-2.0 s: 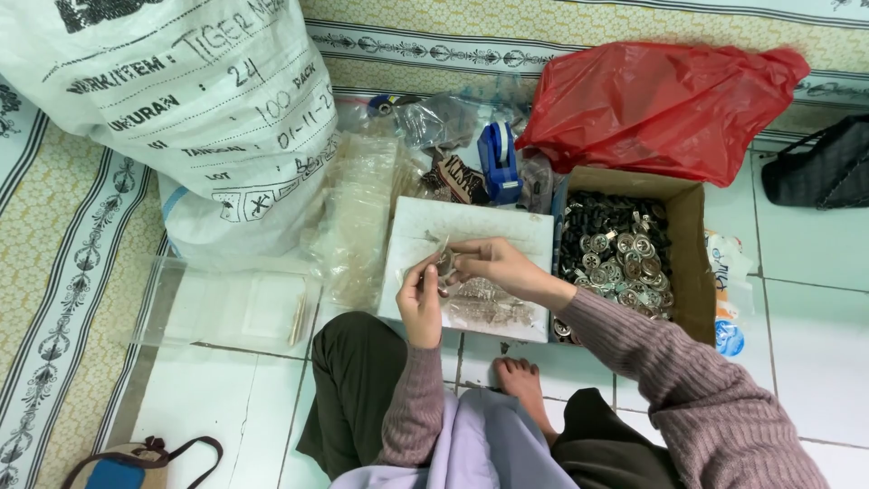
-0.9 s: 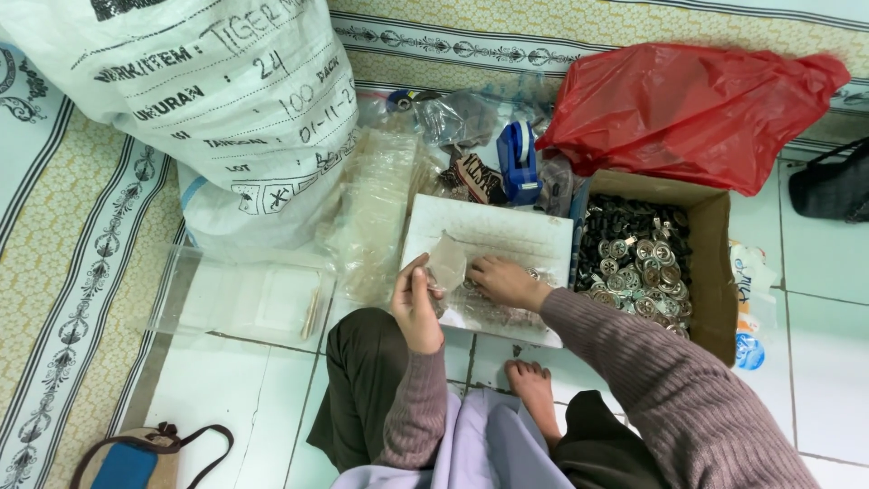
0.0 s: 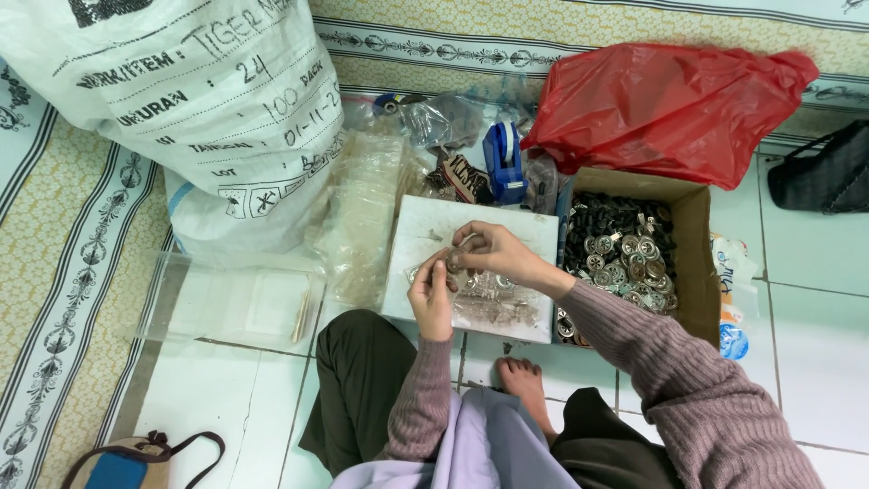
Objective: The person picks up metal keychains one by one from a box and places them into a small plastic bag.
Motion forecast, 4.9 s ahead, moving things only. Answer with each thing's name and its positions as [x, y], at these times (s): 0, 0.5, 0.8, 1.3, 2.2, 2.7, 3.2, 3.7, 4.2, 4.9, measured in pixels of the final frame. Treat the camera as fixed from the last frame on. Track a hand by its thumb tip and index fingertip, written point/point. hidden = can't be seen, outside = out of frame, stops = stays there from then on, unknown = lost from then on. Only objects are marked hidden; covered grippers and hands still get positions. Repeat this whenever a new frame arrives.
small clear plastic bag: [441, 268] [429, 269] [396, 269] [428, 261] [422, 268] [424, 268] [409, 256] [430, 253] [444, 255] [442, 250]
round metal keychain: [466, 247] [428, 304] hidden hidden hidden hidden hidden hidden hidden hidden
round metal keychain: [468, 281] [468, 281] [461, 279] [473, 280] [446, 254] hidden hidden hidden hidden hidden
round metal keychain: [504, 280] [504, 280] [504, 280] [504, 280] [504, 280] [504, 280] [504, 280] [505, 276] [504, 275] [489, 236]
left hand: [439, 264]/[444, 252] [401, 271]/[407, 258] [362, 273]/[366, 258] [406, 264]/[410, 252] [435, 262]/[440, 256] [439, 263]/[444, 256] [381, 259]/[386, 252] [406, 259]/[413, 252] [421, 261]/[429, 254] [415, 255]/[425, 249]
right hand: [453, 265]/[450, 245] [466, 235]/[458, 227] [467, 304]/[453, 288] [481, 290]/[469, 282] [452, 252]/[446, 250] [450, 257]/[456, 259] [483, 242]/[479, 230] [513, 291]/[507, 271] [510, 291]/[500, 268] [482, 245]/[482, 237]

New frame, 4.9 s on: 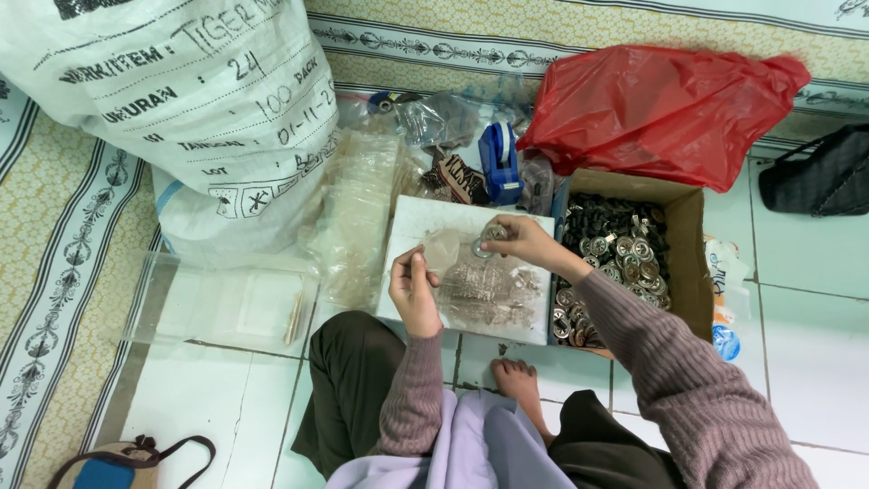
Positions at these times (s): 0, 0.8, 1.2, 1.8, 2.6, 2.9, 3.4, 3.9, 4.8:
small clear plastic bag: [441, 253] [446, 259] [447, 254] [454, 262] [454, 256] [453, 252] [463, 236] [471, 254] [504, 210]
round metal keychain: [490, 239] [459, 243] [455, 238] [473, 239] hidden hidden hidden hidden hidden
left hand: [414, 258]/[424, 251] [449, 244]/[456, 241] [435, 239]/[445, 236] [438, 242]/[448, 240] [438, 242]/[448, 237] [428, 236]/[435, 230] [456, 246]/[451, 244] [439, 251]/[446, 253] [468, 273]/[468, 262]
right hand: [481, 247]/[481, 239] [465, 261]/[463, 261] [461, 246]/[452, 236] [471, 247]/[464, 237] [460, 252]/[472, 247] [479, 245]/[476, 242] [483, 222]/[485, 220] [490, 286]/[460, 217] [469, 270]/[464, 248]

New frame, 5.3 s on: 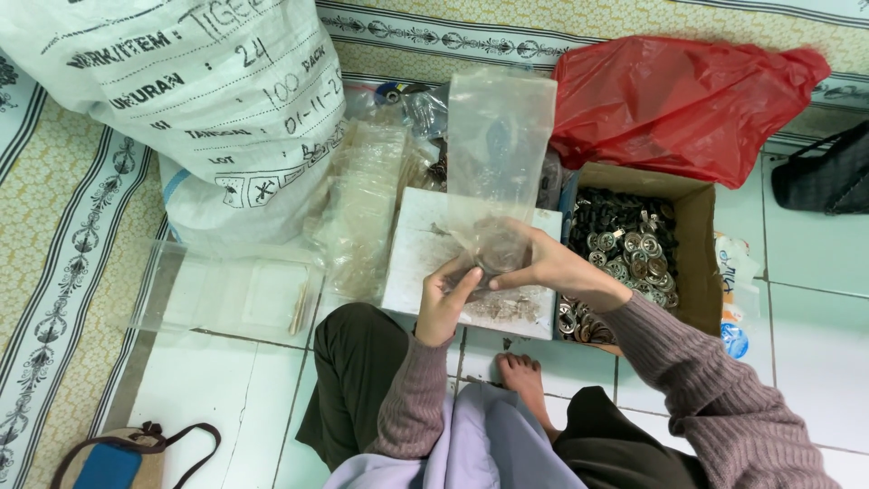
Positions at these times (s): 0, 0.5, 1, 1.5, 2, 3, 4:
small clear plastic bag: [498, 170] [502, 173] [460, 168] [472, 173] [472, 182] [468, 212] [498, 232]
left hand: [482, 269]/[484, 253] [467, 256]/[467, 241] [487, 267]/[474, 247] [489, 272]/[480, 254] [476, 269]/[471, 237] [473, 267]/[482, 262] [492, 262]/[482, 264]
right hand: [477, 298]/[469, 228] [488, 250]/[482, 224] [494, 267]/[485, 232] [507, 237]/[488, 229] [503, 223]/[520, 267] [529, 258]/[492, 252] [494, 262]/[476, 264]

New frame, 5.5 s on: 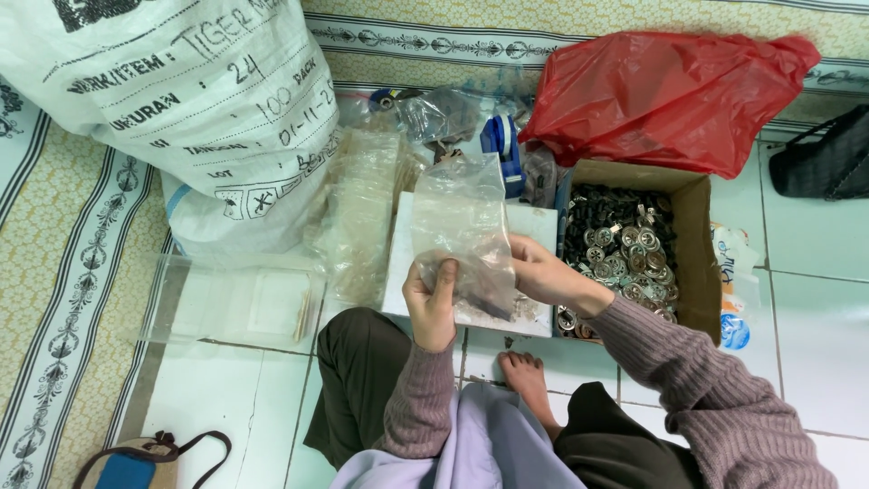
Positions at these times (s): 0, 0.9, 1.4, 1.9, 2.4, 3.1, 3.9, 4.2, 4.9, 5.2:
small clear plastic bag: [463, 234] [400, 230] [460, 232] [458, 227] [456, 230] [460, 242] [453, 246] stops
left hand: [453, 261]/[453, 276] [397, 262]/[400, 263] [463, 252]/[463, 252] [481, 275]/[472, 260] [474, 279]/[460, 257] [481, 297]/[465, 267] [473, 280]/[470, 270] [474, 281]/[476, 268] [466, 285]/[466, 266] [459, 281]/[461, 267]
right hand: [487, 256]/[465, 254] [506, 245]/[494, 251] [482, 276]/[469, 260] [496, 257]/[470, 239] [503, 254]/[472, 243] [493, 282]/[483, 262] [481, 265]/[487, 253] [484, 273]/[478, 264] [489, 264]/[494, 260] [512, 238]/[514, 236]

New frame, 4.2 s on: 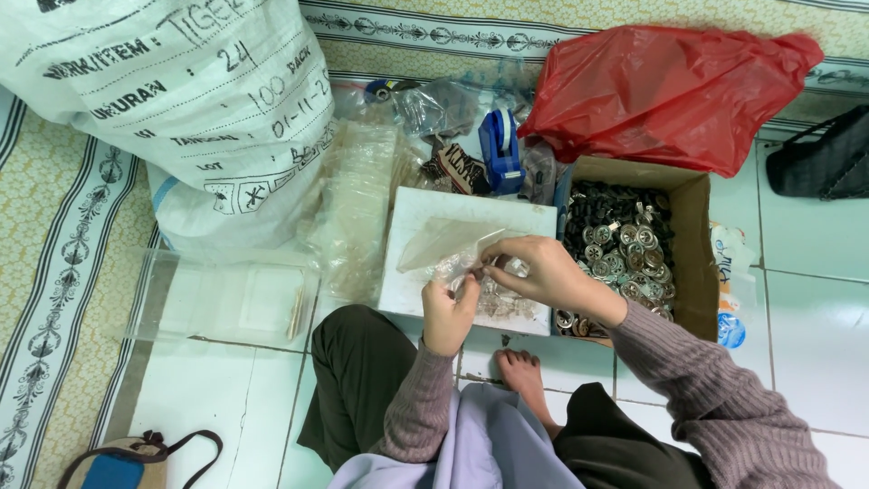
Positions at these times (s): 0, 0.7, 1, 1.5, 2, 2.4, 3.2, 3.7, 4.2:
small clear plastic bag: [452, 250] [446, 245] [450, 245] [437, 245] [441, 244] [444, 246] [456, 253] [468, 242] [482, 249]
left hand: [473, 278]/[476, 264] [464, 281]/[464, 262] [457, 277]/[459, 263] [430, 270]/[433, 252] [436, 271]/[440, 254] [441, 274]/[443, 255] [451, 280]/[460, 264] [481, 280]/[473, 264] [489, 295]/[477, 267]
right hand: [484, 270]/[479, 260] [489, 261]/[493, 257] [512, 234]/[513, 232] [530, 276]/[527, 275] [526, 296]/[536, 287] [535, 277]/[542, 281] [528, 257]/[523, 243] [479, 274]/[470, 268] [513, 241]/[493, 247]

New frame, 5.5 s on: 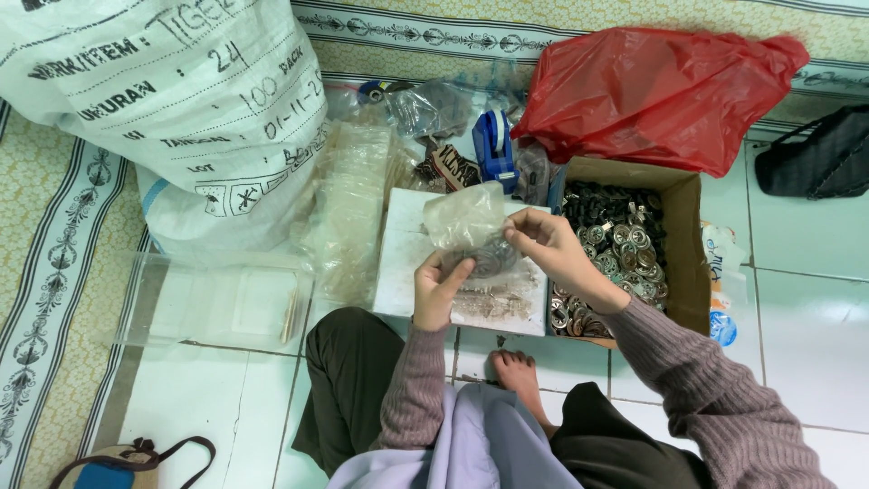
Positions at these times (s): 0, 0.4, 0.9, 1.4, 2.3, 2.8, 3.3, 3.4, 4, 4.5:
small clear plastic bag: [470, 231] [468, 233] [474, 231] [476, 235] [482, 214] [481, 256] [475, 256] [473, 257] [465, 263] [467, 263]
left hand: [476, 257]/[471, 254] [472, 266]/[465, 262] [476, 263]/[474, 252] [467, 266]/[468, 253] [463, 254]/[460, 254] [460, 251]/[456, 251] [444, 245]/[447, 241] [443, 246]/[447, 241] [432, 247]/[435, 243] [426, 252]/[431, 248]
right hand: [503, 234]/[496, 234] [501, 254]/[493, 257] [503, 249]/[479, 246] [500, 262]/[476, 252] [505, 256]/[490, 244] [506, 253]/[489, 253] [506, 242]/[490, 245] [509, 243]/[492, 233] [511, 238]/[486, 238] [506, 240]/[492, 231]

